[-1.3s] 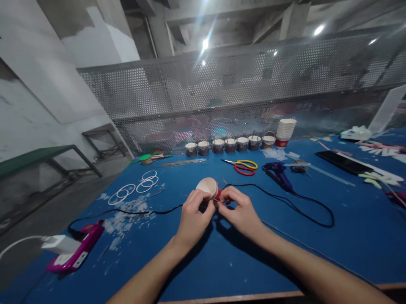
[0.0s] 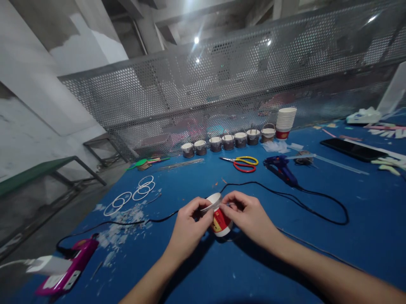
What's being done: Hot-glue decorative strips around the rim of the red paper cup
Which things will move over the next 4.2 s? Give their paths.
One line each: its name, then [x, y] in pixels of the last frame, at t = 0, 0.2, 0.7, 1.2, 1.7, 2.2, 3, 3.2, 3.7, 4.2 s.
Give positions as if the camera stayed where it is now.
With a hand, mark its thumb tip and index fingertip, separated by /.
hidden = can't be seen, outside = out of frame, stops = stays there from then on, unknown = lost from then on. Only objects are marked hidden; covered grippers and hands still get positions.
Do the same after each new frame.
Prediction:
red paper cup: [218, 216] [218, 216] [218, 216] [218, 218] [219, 213] [218, 211] [218, 211] [219, 212] [213, 203] [211, 198]
long gray twine strand: [298, 241] [299, 242] [300, 242] [304, 244] [302, 242] [301, 240] [301, 241] [302, 242] [302, 248] [288, 239]
left hand: [213, 210]/[215, 214] [213, 211]/[215, 214] [212, 210]/[215, 212] [210, 210]/[210, 215] [212, 212]/[216, 213] [214, 210]/[214, 211] [214, 210]/[214, 215] [211, 208]/[212, 212] [208, 204]/[209, 208] [205, 200]/[205, 203]
right hand: [222, 206]/[222, 210] [222, 207]/[222, 210] [223, 207]/[221, 209] [224, 205]/[218, 199] [223, 209]/[218, 208] [223, 208]/[222, 212] [224, 207]/[223, 212] [225, 205]/[223, 210] [220, 218]/[216, 220] [311, 152]/[308, 151]

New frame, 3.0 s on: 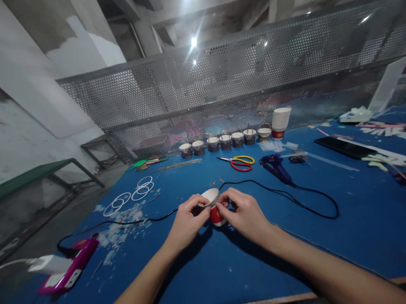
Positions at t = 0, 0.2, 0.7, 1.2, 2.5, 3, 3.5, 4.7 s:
red paper cup: [214, 208] [215, 209] [209, 200] [208, 196] [210, 199] [210, 197] [208, 197] [211, 200]
blue hot glue gun: [275, 165] [275, 165] [275, 165] [275, 165] [252, 174] [242, 211] stops
long gray twine strand: [292, 233] [292, 234] [292, 239] [279, 231] [242, 216] hidden hidden hidden
left hand: [211, 208]/[211, 212] [208, 205]/[209, 209] [206, 202]/[206, 206] [202, 198]/[203, 201] [204, 200]/[204, 204] [205, 201]/[208, 204] stops
right hand: [221, 204]/[220, 209] [221, 203]/[219, 207] [217, 214]/[212, 217] [303, 150]/[300, 149] [246, 181]/[252, 188] [233, 216]/[237, 221] [235, 219]/[236, 219] [235, 220]/[239, 223]

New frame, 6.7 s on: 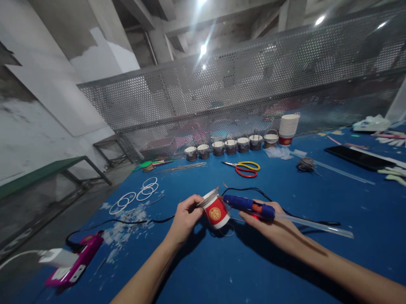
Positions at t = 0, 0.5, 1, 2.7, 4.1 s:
blue hot glue gun: [250, 207] [250, 205] [248, 212] hidden [258, 202]
long gray twine strand: [237, 221] [237, 222] [234, 219] [270, 239] [274, 256]

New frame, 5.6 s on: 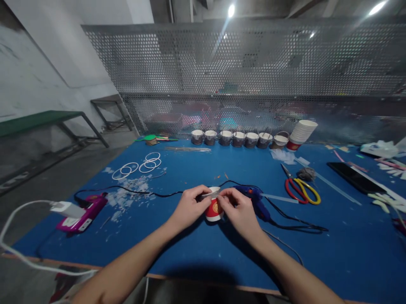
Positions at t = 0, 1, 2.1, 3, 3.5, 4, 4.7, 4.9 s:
red paper cup: [214, 205] [215, 204] [215, 205] [214, 203] [216, 204] [213, 196] [210, 188] [211, 189]
long gray twine strand: [280, 241] [282, 244] [282, 244] [282, 244] [284, 245] [284, 248] [259, 230] [261, 232]
left hand: [210, 198]/[215, 201] [211, 198]/[214, 202] [211, 198]/[213, 204] [212, 198]/[213, 204] [210, 200]/[211, 205] [209, 195]/[208, 198] [205, 190]/[205, 192] [206, 192]/[206, 194]
right hand: [219, 198]/[219, 202] [221, 197]/[222, 201] [222, 200]/[220, 205] [222, 199]/[221, 205] [224, 198]/[221, 203] [225, 198]/[221, 202] [262, 204]/[265, 199] [247, 200]/[247, 194]

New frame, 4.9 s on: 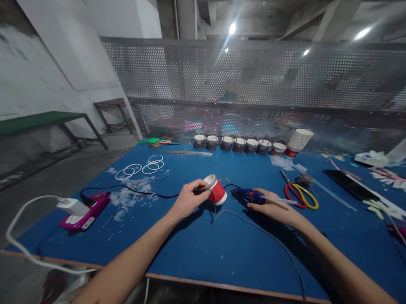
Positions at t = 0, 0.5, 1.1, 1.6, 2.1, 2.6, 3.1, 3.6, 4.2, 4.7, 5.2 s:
red paper cup: [215, 190] [216, 192] [218, 193] [218, 193] [218, 193] [218, 194] [219, 195] [219, 197] [218, 199] [217, 201] [217, 202]
blue hot glue gun: [251, 197] [254, 198] [248, 210] [244, 214] [245, 214] [249, 211] [247, 216] [253, 209] [250, 214] [253, 211] [255, 205]
long gray twine strand: [263, 231] [236, 211] [221, 217] [220, 218] [220, 218] [221, 218] [220, 219] [233, 212] [232, 212] [233, 213] [236, 214]
left hand: [210, 192]/[209, 194] [212, 194]/[211, 196] [216, 197]/[215, 199] [215, 197]/[216, 201] [215, 197]/[217, 201] [215, 198]/[214, 201] [212, 199]/[213, 202] [209, 199]/[211, 202] [208, 200]/[210, 203] [208, 200]/[207, 203] [207, 200]/[206, 202]
right hand: [249, 202]/[248, 197] [247, 207]/[243, 199] [239, 216]/[238, 218] [239, 221]/[236, 219] [240, 222]/[237, 221] [242, 218]/[240, 218] [242, 218]/[240, 220] [242, 214]/[245, 221] [241, 215]/[245, 222] [243, 213]/[253, 225] [245, 209]/[253, 219]

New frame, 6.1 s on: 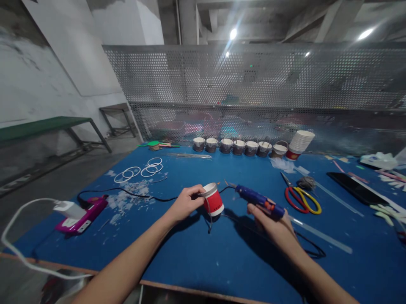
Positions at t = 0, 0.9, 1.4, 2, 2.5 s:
red paper cup: [213, 200] [211, 195] [217, 200] [222, 204] [221, 214]
blue hot glue gun: [261, 202] [249, 199] stops
long gray twine strand: [235, 221] [264, 241] [217, 225] [288, 254] [289, 254]
left hand: [204, 200]/[204, 203] [203, 195]/[204, 200] [210, 202]/[209, 208] [219, 211]/[217, 217] [217, 213]/[217, 220]
right hand: [247, 205]/[250, 214] [275, 211]/[288, 219] [235, 207]/[233, 211] [225, 213]/[220, 216] [227, 214]/[226, 216]

